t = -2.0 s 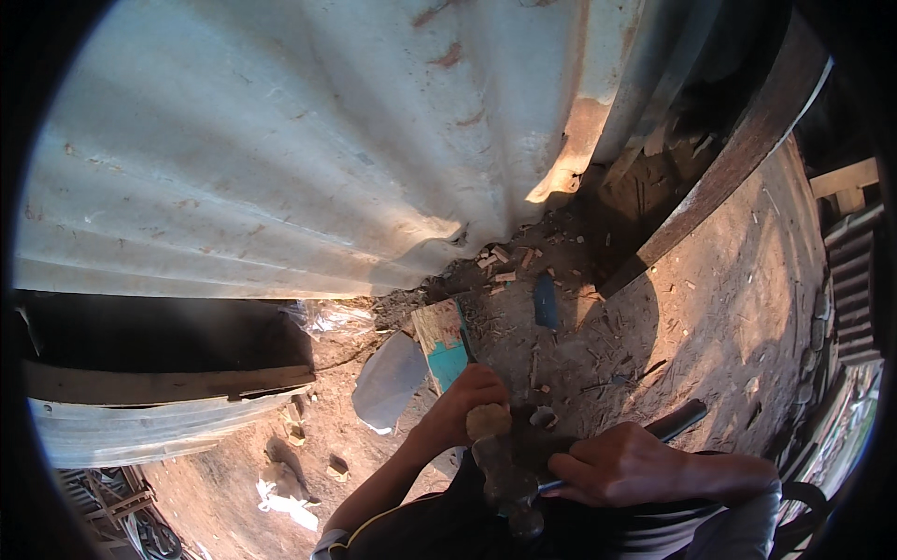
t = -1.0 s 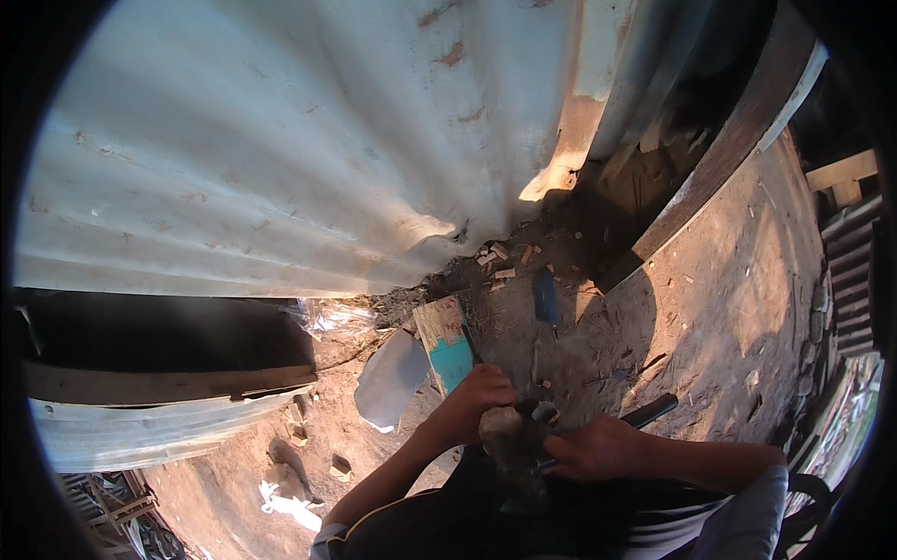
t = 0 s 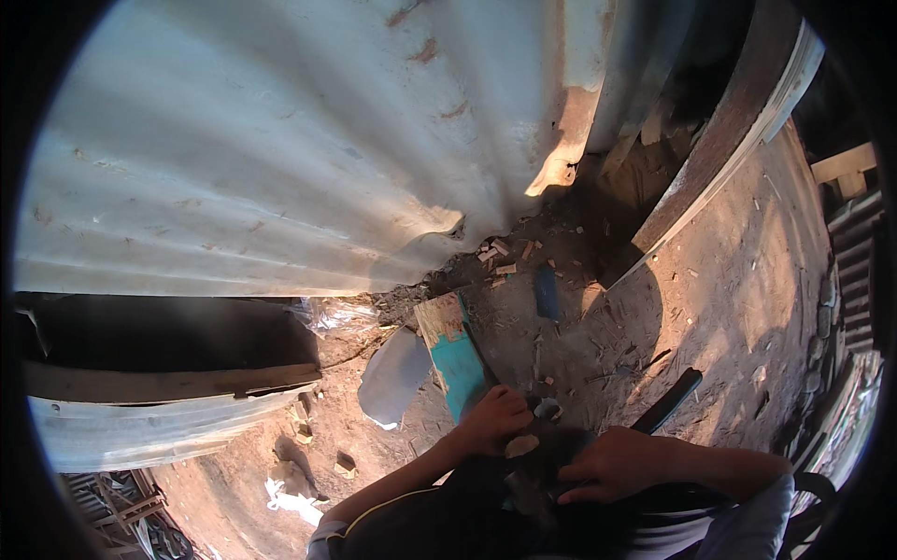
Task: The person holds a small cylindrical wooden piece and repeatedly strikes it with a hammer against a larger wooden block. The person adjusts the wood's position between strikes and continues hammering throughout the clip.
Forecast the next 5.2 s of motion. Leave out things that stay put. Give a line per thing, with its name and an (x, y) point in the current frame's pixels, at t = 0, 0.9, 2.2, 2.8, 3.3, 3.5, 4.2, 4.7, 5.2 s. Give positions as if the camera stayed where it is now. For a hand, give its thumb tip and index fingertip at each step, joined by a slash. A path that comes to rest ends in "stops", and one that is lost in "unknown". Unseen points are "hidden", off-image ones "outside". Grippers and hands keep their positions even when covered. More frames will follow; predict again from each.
ball-peen hammer with black handle: (575, 483) (598, 458) (599, 452) (599, 451) (587, 447) (591, 451) (600, 445) (597, 449) (588, 448)
right hand: (567, 500)/(575, 480) (580, 503)/(576, 496) (578, 489)/(568, 487) (573, 495)/(571, 489) (567, 491)/(566, 481) (569, 494)/(565, 489) (577, 484)/(573, 481) (566, 495)/(561, 493) (560, 495)/(559, 493)

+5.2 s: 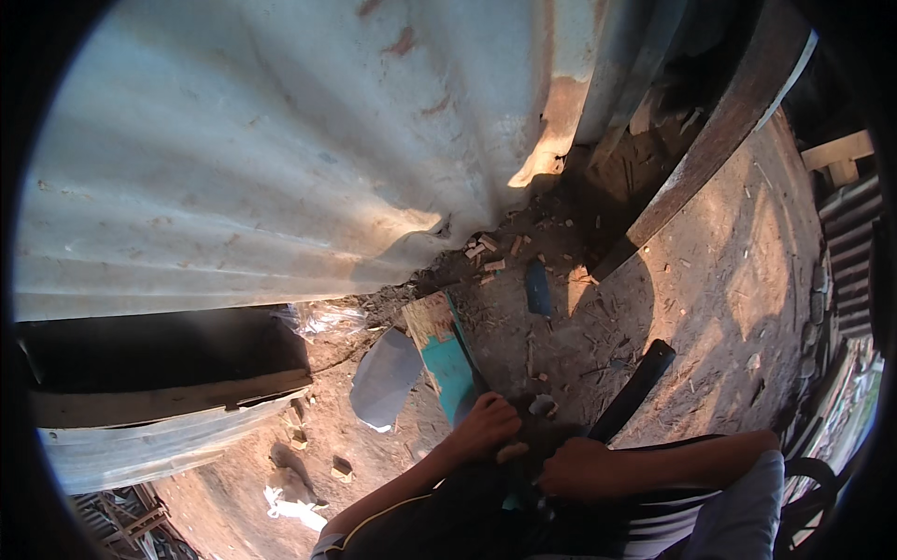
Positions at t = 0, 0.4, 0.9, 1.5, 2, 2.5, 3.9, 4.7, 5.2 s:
ball-peen hammer with black handle: (586, 445) (589, 445) (594, 434) (587, 435) (605, 436) (602, 435) (586, 432) (591, 451) (591, 448)
chisel with round wooden handle: (493, 414) (493, 408) (489, 413) (463, 393) (503, 409) (505, 401) (497, 403) stops
left hand: (523, 446)/(517, 425) (520, 441)/(514, 420) (513, 443)/(513, 425) (490, 421)/(483, 402) (527, 423)/(524, 412) (521, 423)/(525, 406) (511, 423)/(519, 407) stops
right hand: (560, 494)/(558, 491) (564, 489)/(558, 485) (565, 481)/(573, 469) (570, 453)/(575, 436) (589, 472)/(594, 463) (579, 474)/(578, 472) (567, 479)/(562, 471) (572, 496)/(563, 487) (568, 490)/(557, 482)

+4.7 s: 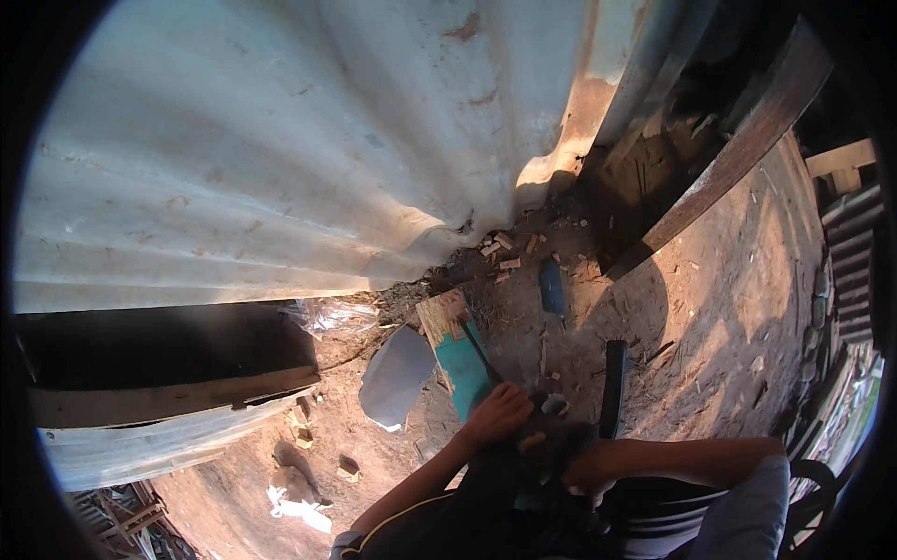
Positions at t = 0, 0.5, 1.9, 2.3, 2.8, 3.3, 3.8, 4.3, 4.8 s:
ball-peen hammer with black handle: (603, 448) (604, 446) (610, 431) (627, 424) (621, 413) (609, 378) (600, 326) (587, 317) (570, 297)
chisel with round wooden handle: (509, 402) (509, 402) (510, 399) (390, 342) (390, 312) (420, 276) (413, 278) (416, 279) (420, 275)
left hand: (522, 419)/(528, 405) (521, 419)/(526, 404) (522, 415)/(523, 404) (425, 322)/(404, 319) (421, 289)/(410, 293) (444, 249)/(435, 265) (442, 251)/(431, 265) (441, 251)/(436, 268) (448, 250)/(441, 267)
right hand: (585, 493)/(575, 485) (580, 487)/(570, 480) (570, 469)/(567, 457) (609, 435)/(617, 416) (604, 424)/(612, 408) (604, 392)/(610, 378) (600, 342)/(605, 326) (582, 335)/(584, 315) (568, 317)/(571, 298)

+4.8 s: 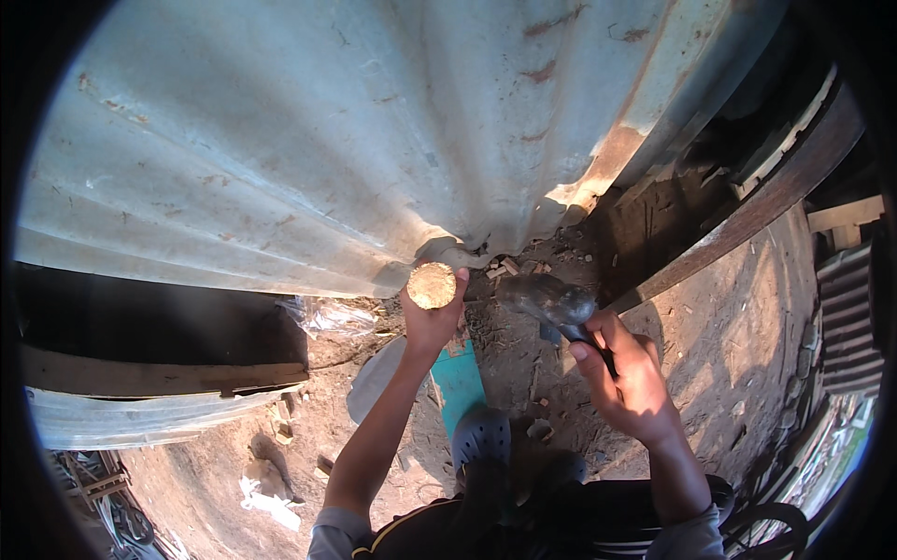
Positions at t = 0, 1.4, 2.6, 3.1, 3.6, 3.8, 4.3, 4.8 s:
ball-peen hammer with black handle: (582, 332) (509, 302) (634, 379) (631, 372) (648, 275) (586, 267) (618, 284) (628, 375)
chisel with round wooden handle: (433, 291) (447, 298) (442, 300) (444, 299) (487, 286) (485, 289) (500, 287) (542, 377)
left hand: (463, 270)/(454, 286) (475, 288)/(460, 286) (479, 283)/(470, 295) (474, 284)/(464, 296) (509, 286)/(506, 275) (519, 286)/(512, 273) (527, 296)/(519, 276) (560, 399)/(564, 377)
right hand: (578, 350)/(583, 332) (531, 308)/(538, 287) (634, 385)/(624, 390) (630, 378)/(620, 384) (623, 293)/(620, 290) (596, 278)/(597, 275) (604, 295)/(608, 290) (629, 378)/(622, 389)

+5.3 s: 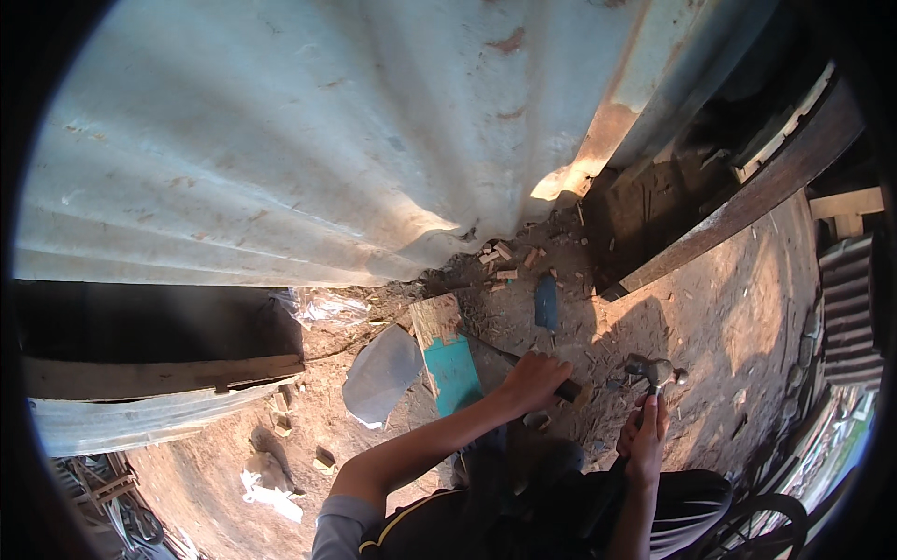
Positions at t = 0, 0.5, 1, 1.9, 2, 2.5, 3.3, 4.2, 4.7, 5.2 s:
ball-peen hammer with black handle: (652, 396) (649, 398) (619, 418) (580, 491) (579, 486) (581, 484) (585, 473) (584, 468) (583, 480) (583, 475)
chisel with round wooden handle: (537, 375) (538, 373) (493, 408) (487, 426) stops
left hand: (549, 397)/(559, 373) (549, 389)/(559, 360) (518, 419)/(511, 411) (506, 450)/(508, 440) (503, 449)/(505, 439) (502, 446)/(504, 436) (509, 444)/(506, 438) (498, 446)/(500, 439) stops
right hand: (655, 397)/(640, 406) (652, 398)/(638, 408) (611, 425)/(617, 411) (569, 507)/(569, 488) (566, 508)/(565, 490) (562, 507)/(565, 490) (554, 519)/(545, 514) (555, 509)/(555, 502) (541, 528)/(535, 516) (545, 523)/(540, 514)

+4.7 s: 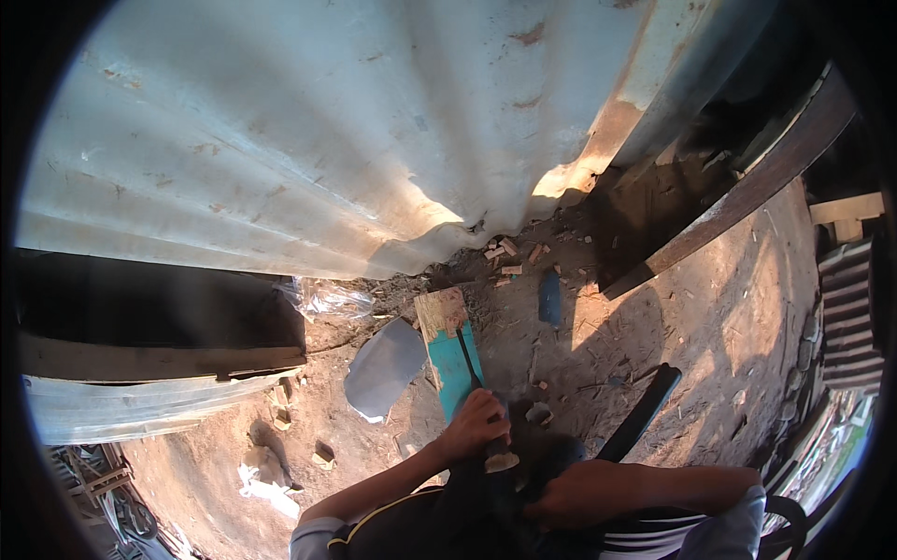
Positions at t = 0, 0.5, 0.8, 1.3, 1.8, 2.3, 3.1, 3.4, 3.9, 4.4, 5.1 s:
ball-peen hammer with black handle: (586, 472) (586, 468) (585, 469) (580, 462) (576, 455) (575, 451) (577, 458) (582, 445) (579, 440) (576, 452) (580, 455)
right hand: (544, 520)/(539, 509) (548, 517)/(542, 508) (551, 515)/(548, 507) (545, 508)/(543, 499) (547, 503)/(539, 498) (549, 501)/(542, 497) (548, 503)/(543, 499) (553, 477)/(552, 465) (555, 469)/(557, 454) (547, 505)/(543, 495) (558, 502)/(554, 496)

